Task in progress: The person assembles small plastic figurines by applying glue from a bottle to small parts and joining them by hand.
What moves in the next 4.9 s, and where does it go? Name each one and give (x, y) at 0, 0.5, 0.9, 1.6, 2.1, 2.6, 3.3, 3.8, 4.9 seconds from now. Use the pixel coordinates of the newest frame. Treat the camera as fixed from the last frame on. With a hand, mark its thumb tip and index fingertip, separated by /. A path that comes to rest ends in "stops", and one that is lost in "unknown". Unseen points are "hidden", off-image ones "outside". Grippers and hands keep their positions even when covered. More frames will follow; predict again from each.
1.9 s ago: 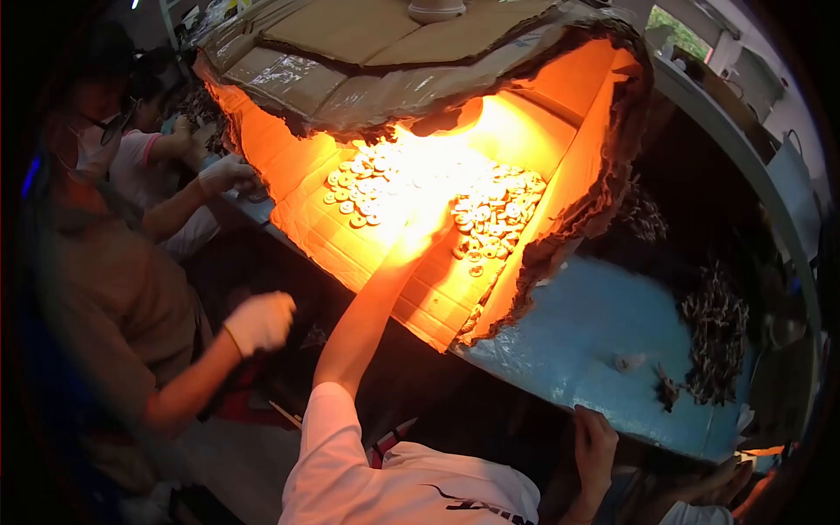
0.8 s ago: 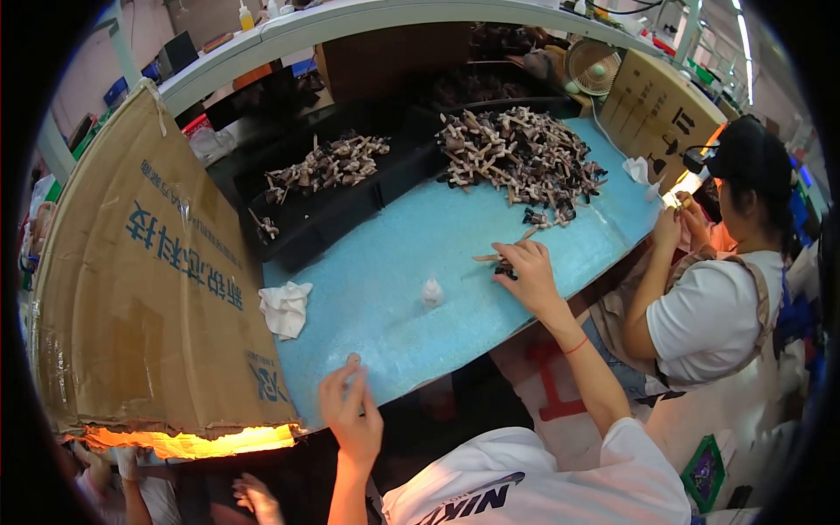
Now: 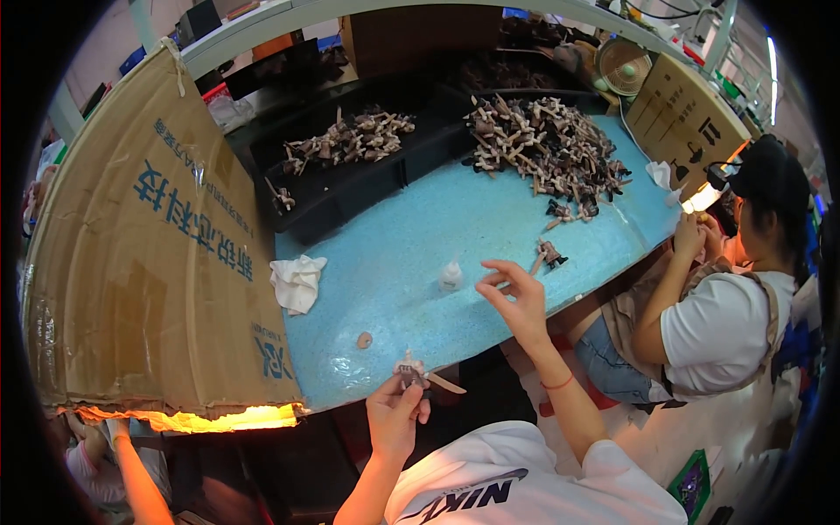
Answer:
small white glue bottle: (451, 276) (490, 339) (493, 417) (484, 428) (481, 428) (485, 422) (483, 421) (482, 423) (473, 431)
plastic figurine with sword: (415, 375) (381, 379) (378, 389) (371, 392) (373, 391) (380, 395) stops
left hand: (414, 387)/(419, 375) (403, 388)/(389, 375) (400, 396)/(379, 394) (394, 402)/(371, 400) (395, 402)/(373, 400) (404, 406)/(376, 404) (404, 407)/(373, 406) (404, 408)/(377, 406) (410, 415)/(386, 409)
right hand: (474, 299)/(481, 268) (480, 356)/(488, 331) (483, 434)/(496, 402) (474, 448)/(490, 418) (472, 448)/(485, 417) (476, 442)/(489, 412) (472, 443)/(487, 413) (473, 445)/(489, 415) (470, 455)/(485, 427)

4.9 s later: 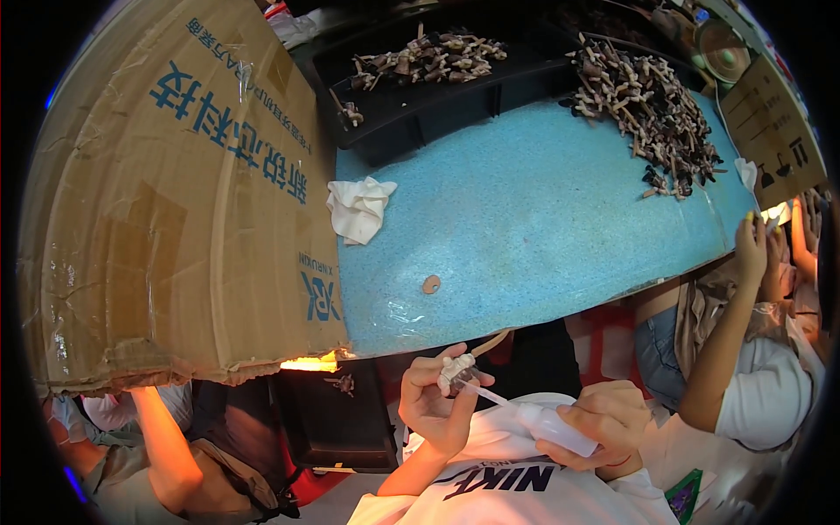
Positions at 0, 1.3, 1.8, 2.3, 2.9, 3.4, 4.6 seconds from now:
small white glue bottle: (555, 429) (536, 230) stops
plastic figurine with sword: (458, 373) (403, 348) (394, 351) (416, 364) (440, 365) (437, 365) (459, 368)
small round tan plastic part: (430, 283) (430, 283) (430, 283) (464, 290) (452, 374) (451, 371) (472, 388)
left hand: (473, 383)/(447, 374) (407, 358)/(400, 345) (399, 359)/(388, 346) (429, 362)/(403, 363) (447, 369)/(421, 371) (430, 364)/(420, 368) (457, 391)/(450, 358)
right hand: (533, 445)/(559, 418) (531, 246)/(542, 228) (512, 279)/(503, 263) (470, 300)/(462, 292) (465, 371)/(461, 358) (460, 366)/(461, 359) (473, 393)/(466, 296)

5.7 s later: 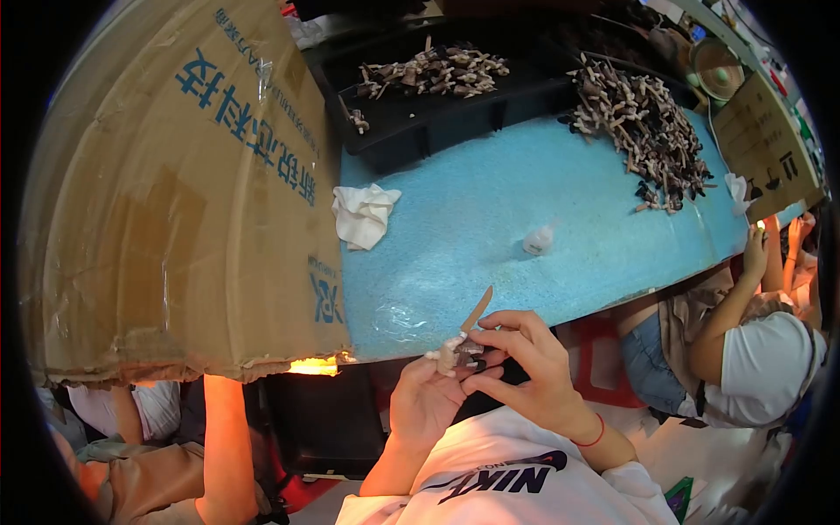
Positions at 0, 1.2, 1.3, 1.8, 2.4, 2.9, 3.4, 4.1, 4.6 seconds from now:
plastic figurine with sword: (463, 354) (477, 380) (480, 381) (491, 376) (505, 369) (528, 362) (528, 363) (533, 351) (527, 352)
small round tan plastic part: (446, 358) (475, 401) (480, 403) (496, 397) hidden hidden hidden hidden hidden
left hand: (427, 367)/(472, 342) (494, 405)/(472, 354) (496, 403)/(475, 354) (498, 395)/(484, 349) (507, 388)/(497, 345) (525, 387)/(515, 342) (524, 398)/(529, 348) (527, 393)/(524, 337) (511, 390)/(523, 331)
right hand: (475, 381)/(481, 336) (491, 405)/(507, 318) (491, 403)/(505, 318) (504, 392)/(513, 310) (517, 382)/(522, 293) (543, 376)/(527, 289) (541, 386)/(550, 290) (548, 364)/(533, 276) (548, 369)/(542, 275)

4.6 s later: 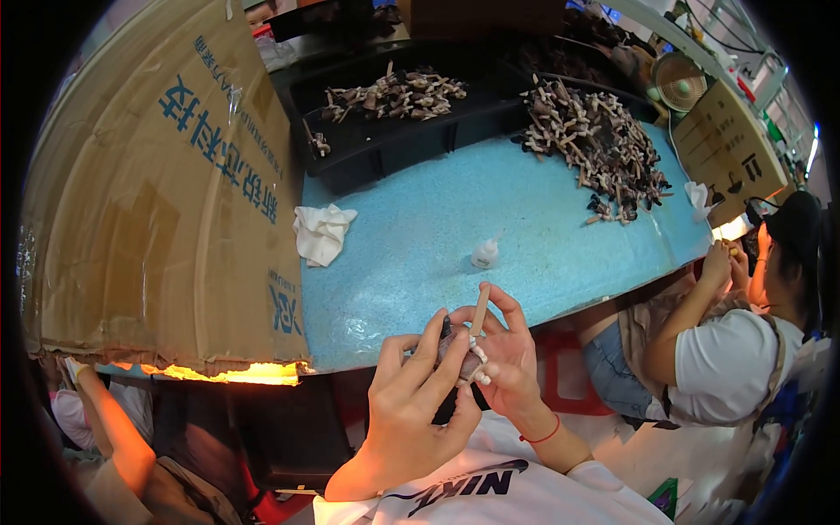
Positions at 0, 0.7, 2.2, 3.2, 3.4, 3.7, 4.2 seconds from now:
plastic figurine with sword: (471, 357) (437, 359) (434, 349) (364, 116) hidden hidden hidden
small round tan plastic part: hidden (445, 374) (428, 356) hidden hidden hidden hidden
left hand: (456, 392)/(462, 335) (431, 382)/(440, 332) (441, 368)/(440, 336) (349, 116)/(366, 115) (360, 145)/(363, 141) (373, 278)/(392, 285) (432, 362)/(439, 361)
right hand: (490, 371)/(484, 284) (460, 372)/(481, 284) (454, 366)/(476, 289) (514, 341)/(525, 296) (530, 336)/(542, 294) (578, 257)/(576, 246) (591, 230)/(592, 210)

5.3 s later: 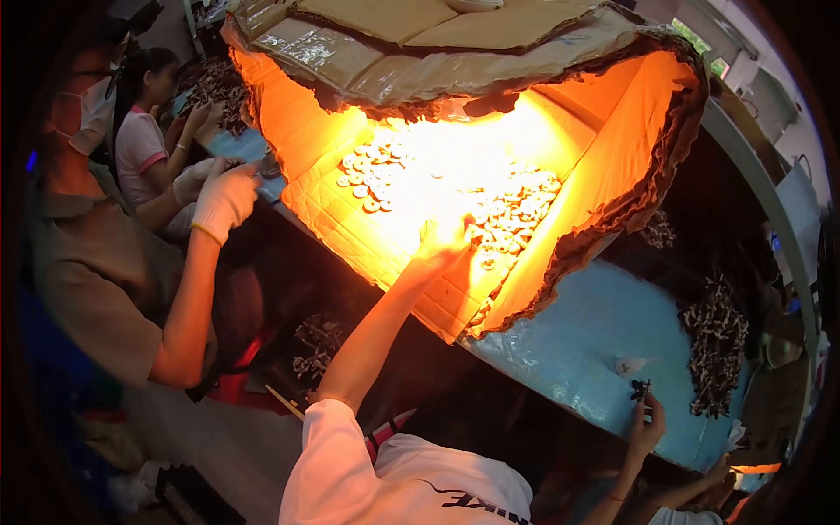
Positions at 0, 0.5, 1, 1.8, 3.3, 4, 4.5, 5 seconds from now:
small white glue bottle: (630, 365) (630, 365) (630, 365) (626, 366) (624, 477) stops
plastic figurine with sword: (640, 391) (642, 398) (618, 419) (574, 410) (593, 411) (592, 413) (581, 416) (582, 419)
left hand: (459, 234)/(457, 223) (436, 267)/(437, 260) (558, 357)/(566, 354) (552, 410)/(557, 401) (564, 417)/(575, 402) (563, 419)/(574, 404) (554, 422)/(561, 406) (554, 428)/(562, 409)
right hand: (641, 407)/(649, 396) (637, 410)/(651, 391) (617, 428)/(637, 412) (616, 373)/(637, 362) (591, 481)/(622, 469) stops

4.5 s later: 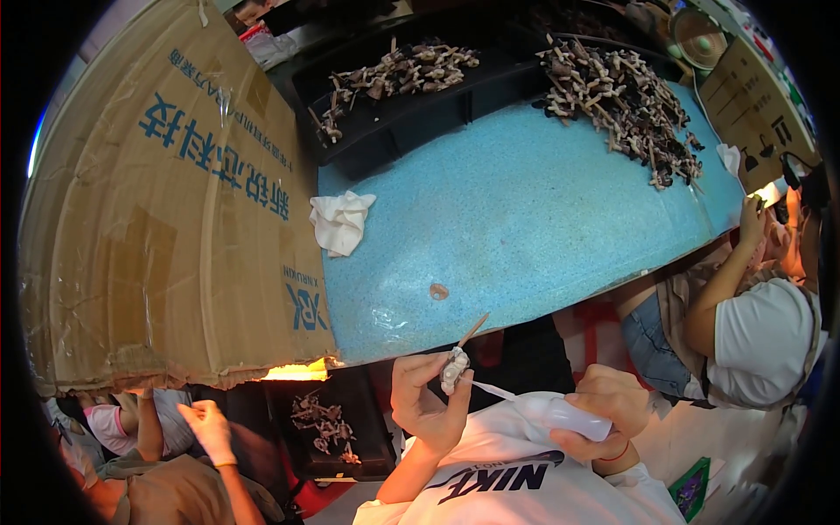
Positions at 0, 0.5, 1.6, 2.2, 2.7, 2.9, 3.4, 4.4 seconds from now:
small white glue bottle: (571, 419) (562, 419) (561, 430) (563, 428) (569, 418) (564, 421) (573, 280) (530, 224)
plastic figurine with sword: (454, 370) (457, 372) (456, 374) (456, 375) (456, 375) (456, 374) (388, 356) (392, 355)
left hand: (462, 372)/(441, 361) (468, 376)/(444, 364) (469, 380)/(446, 364) (470, 382)/(446, 367) (471, 382)/(445, 369) (471, 380)/(445, 367) (395, 362)/(378, 354) (410, 359)/(389, 359)
right hand: (538, 433)/(565, 404) (533, 431)/(560, 402) (537, 448)/(563, 415) (535, 447)/(561, 415) (536, 434)/(564, 403) (533, 439)/(560, 407) (562, 290)/(566, 268) (453, 298)/(456, 293)

